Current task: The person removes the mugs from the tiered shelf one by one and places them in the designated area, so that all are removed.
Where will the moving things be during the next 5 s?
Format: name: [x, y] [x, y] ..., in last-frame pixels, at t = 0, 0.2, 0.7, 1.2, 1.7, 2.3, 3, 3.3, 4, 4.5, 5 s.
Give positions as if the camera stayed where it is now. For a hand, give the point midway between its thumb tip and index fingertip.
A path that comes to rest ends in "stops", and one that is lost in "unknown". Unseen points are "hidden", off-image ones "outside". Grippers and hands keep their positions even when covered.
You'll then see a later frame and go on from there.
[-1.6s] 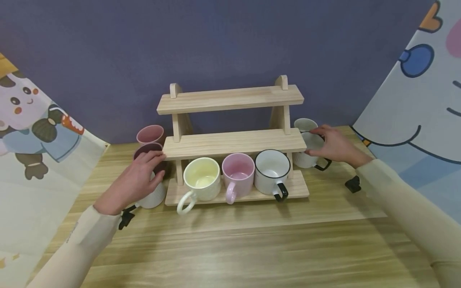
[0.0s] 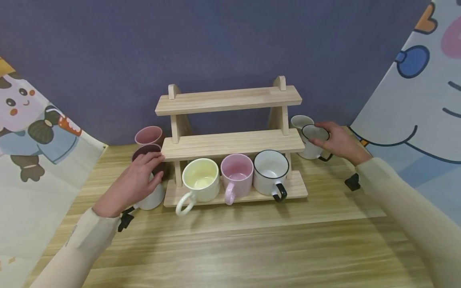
white mug with black rim and handle: [270, 173] [270, 173] [270, 173] [270, 173] [270, 173] [290, 173] [333, 164] [323, 163] [320, 163] stops
right hand: [316, 132] [317, 129] [300, 143] [272, 164] [268, 166] [291, 166] [335, 157] [327, 157] [325, 155] [326, 153] [321, 150]

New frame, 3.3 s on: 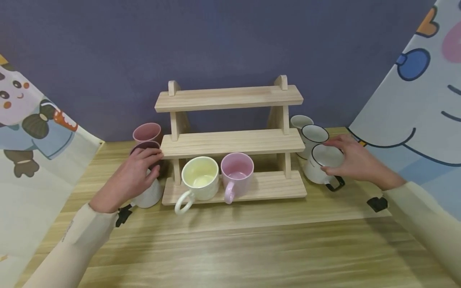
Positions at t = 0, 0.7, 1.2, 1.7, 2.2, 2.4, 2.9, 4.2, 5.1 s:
light pink mug: [237, 174] [237, 174] [237, 174] [237, 174] [237, 174] [237, 174] [237, 174] [268, 177] [336, 186]
right hand: [327, 157] [325, 156] [326, 154] [321, 151] [299, 155] [280, 157] [242, 165] [266, 173] [335, 184]

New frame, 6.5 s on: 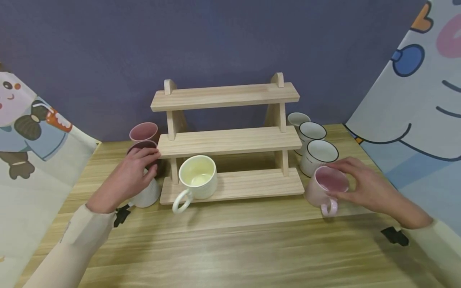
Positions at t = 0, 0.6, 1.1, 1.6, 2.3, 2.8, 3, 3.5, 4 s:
pale yellow mug: [198, 177] [198, 177] [198, 177] [198, 177] [198, 177] [198, 177] [198, 177] [197, 180] [165, 195]
left hand: [158, 160] [157, 160] [157, 160] [157, 160] [159, 161] [192, 168] [200, 173] [198, 177] [161, 192]
right hand: [332, 183] [341, 181] [331, 169] [306, 147] [294, 137] stops

